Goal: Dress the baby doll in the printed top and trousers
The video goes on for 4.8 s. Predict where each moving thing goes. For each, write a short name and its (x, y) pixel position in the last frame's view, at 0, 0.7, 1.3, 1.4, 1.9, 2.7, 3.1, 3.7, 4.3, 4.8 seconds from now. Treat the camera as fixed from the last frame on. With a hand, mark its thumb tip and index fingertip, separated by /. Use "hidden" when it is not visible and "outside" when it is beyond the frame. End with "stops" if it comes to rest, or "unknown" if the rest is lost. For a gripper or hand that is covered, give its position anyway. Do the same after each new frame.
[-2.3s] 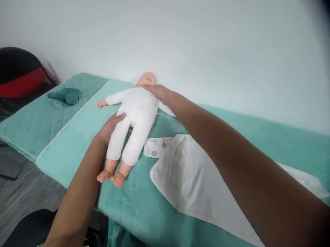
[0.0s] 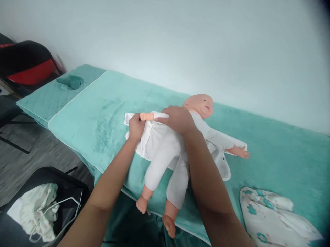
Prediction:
baby doll: (175, 139) (177, 141) (183, 133) (184, 133) (182, 134) (176, 139) (179, 139) (176, 142) (172, 136) (168, 133)
printed baby top: (178, 146) (180, 147) (183, 145) (183, 145) (186, 146) (194, 150) (194, 146) (195, 147) (201, 149) (193, 146)
left hand: (143, 118)/(145, 118) (154, 120)/(154, 121) (154, 119)/(150, 121) (153, 119)/(151, 121) (162, 108)/(161, 114) (168, 141)/(170, 139) (180, 127)/(183, 120) (201, 131)/(201, 127) (205, 125)/(214, 122) (197, 120)/(204, 120)
right hand: (156, 116)/(161, 117) (166, 113)/(165, 110) (209, 134)/(213, 129) (209, 133)/(215, 128) (204, 132)/(209, 122) (192, 135)/(200, 122) (193, 135)/(199, 122) (234, 136)/(230, 135) (258, 137)/(249, 134) (224, 134)/(223, 139)

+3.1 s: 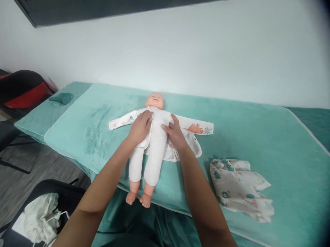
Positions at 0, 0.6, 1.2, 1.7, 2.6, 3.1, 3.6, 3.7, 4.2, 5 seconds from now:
baby doll: (154, 130) (153, 134) (151, 130) (146, 128) (149, 134) stops
printed baby top: (160, 132) (167, 135) (169, 135) (166, 135) (165, 129) (154, 129) (152, 127) stops
left hand: (150, 120)/(154, 114) (169, 120)/(171, 118) (174, 116)/(182, 112) (165, 113)/(172, 112) (169, 110)/(173, 111) (147, 108)/(151, 108) (149, 133)/(148, 131) (149, 138)/(149, 135) (133, 140)/(136, 139) (108, 124)/(110, 118)
right hand: (162, 125)/(171, 114) (197, 120)/(196, 120) (212, 117)/(207, 116) (192, 120)/(192, 125) (174, 135)/(171, 120) (168, 140)/(160, 131) (160, 138)/(165, 146) (160, 137)/(165, 146) (178, 122)/(179, 123) (177, 122)/(175, 128)

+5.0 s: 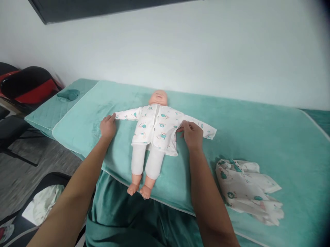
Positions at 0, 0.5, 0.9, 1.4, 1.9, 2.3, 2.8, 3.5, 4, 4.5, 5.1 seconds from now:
baby doll: (153, 131) (153, 131) (153, 131) (153, 131) (153, 131) (153, 131) (154, 131) (154, 123) (155, 123) (152, 120) (157, 118)
printed baby top: (156, 127) (157, 128) (156, 127) (157, 127) (156, 127) (155, 126) (154, 125) (156, 117) (156, 113) stops
left hand: (113, 120)/(115, 115) (109, 117)/(110, 115) (112, 118)/(113, 116) (111, 118)/(112, 117) (111, 117)/(112, 117) (119, 121)/(120, 121) (141, 120)/(144, 115) (141, 113)/(144, 111) (143, 130)/(143, 119) (147, 127)/(146, 114) (153, 127)/(146, 113)
right hand: (184, 121)/(181, 127) (183, 123)/(182, 126) (179, 124)/(182, 124) (177, 124)/(180, 124) (176, 128)/(179, 127) (171, 142)/(171, 140) (169, 125)/(172, 126) (171, 128)/(171, 125) (174, 151)/(179, 142) (164, 133)/(171, 123) (162, 135)/(175, 120)

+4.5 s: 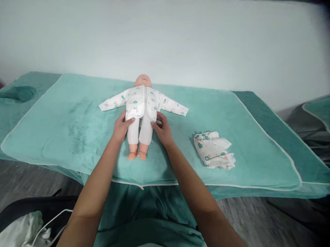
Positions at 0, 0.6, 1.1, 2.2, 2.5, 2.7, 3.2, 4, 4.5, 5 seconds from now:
printed baby trousers: (213, 150) (213, 150) (213, 150) (213, 150) (213, 150) (207, 152) (145, 179) hidden (109, 227) (116, 195)
left hand: (136, 119)/(131, 107) (140, 118)/(130, 106) (135, 119)/(127, 111) (150, 151)/(150, 139) (145, 154)/(145, 144) (142, 155)/(143, 147) (135, 164)/(133, 131) unknown
right hand: (152, 122)/(156, 113) (150, 124)/(159, 109) (153, 127)/(158, 114) (220, 143)/(219, 145) (217, 148)/(217, 152) (208, 152)/(210, 148) (121, 162)/(112, 149) unknown

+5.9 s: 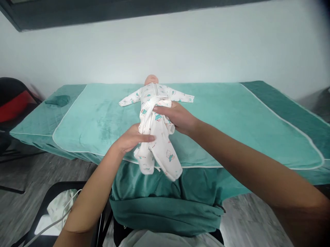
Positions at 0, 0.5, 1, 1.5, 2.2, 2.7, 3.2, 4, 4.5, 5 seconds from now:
printed baby trousers: (156, 137) (156, 150) (161, 158) (161, 145) (163, 130) (164, 123) (164, 122) (157, 117) (155, 119) (155, 121)
left hand: (155, 137)/(158, 128) (153, 139)/(156, 137) (162, 148)/(162, 145) (163, 132)/(163, 133) (168, 113)/(168, 113) (166, 104)/(168, 102) (165, 104)/(166, 102) (158, 96)/(155, 101) (151, 94)/(153, 100) (152, 101)/(151, 103)
right hand: (152, 108)/(149, 111) (158, 145)/(150, 138) (166, 149)/(163, 148) (169, 131)/(167, 132) (172, 114)/(168, 114) (175, 110)/(170, 108) (177, 111)/(177, 108) (159, 99)/(161, 102) (160, 104)/(157, 106) (158, 109)/(153, 109)

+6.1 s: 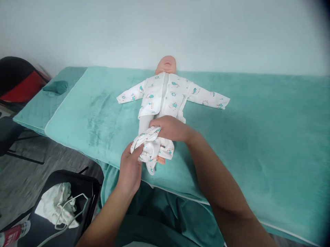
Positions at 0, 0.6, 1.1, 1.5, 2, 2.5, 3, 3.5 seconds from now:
printed baby trousers: (153, 148) (149, 153) (149, 153) (149, 152) (149, 152) (150, 149) (147, 146) (149, 143)
left hand: (143, 143)/(146, 139) (136, 156)/(134, 151) (137, 154)/(138, 154) (137, 152)/(140, 149) (138, 151)/(140, 145) (138, 142)/(140, 137) (135, 126)/(132, 132) (134, 122)/(130, 123)
right hand: (152, 134)/(153, 135) (151, 138)/(150, 138) (150, 139)/(150, 138) (151, 138)/(151, 137) (152, 138)/(152, 137) (151, 137)/(153, 135) (148, 146)/(152, 137) (150, 132)/(146, 128)

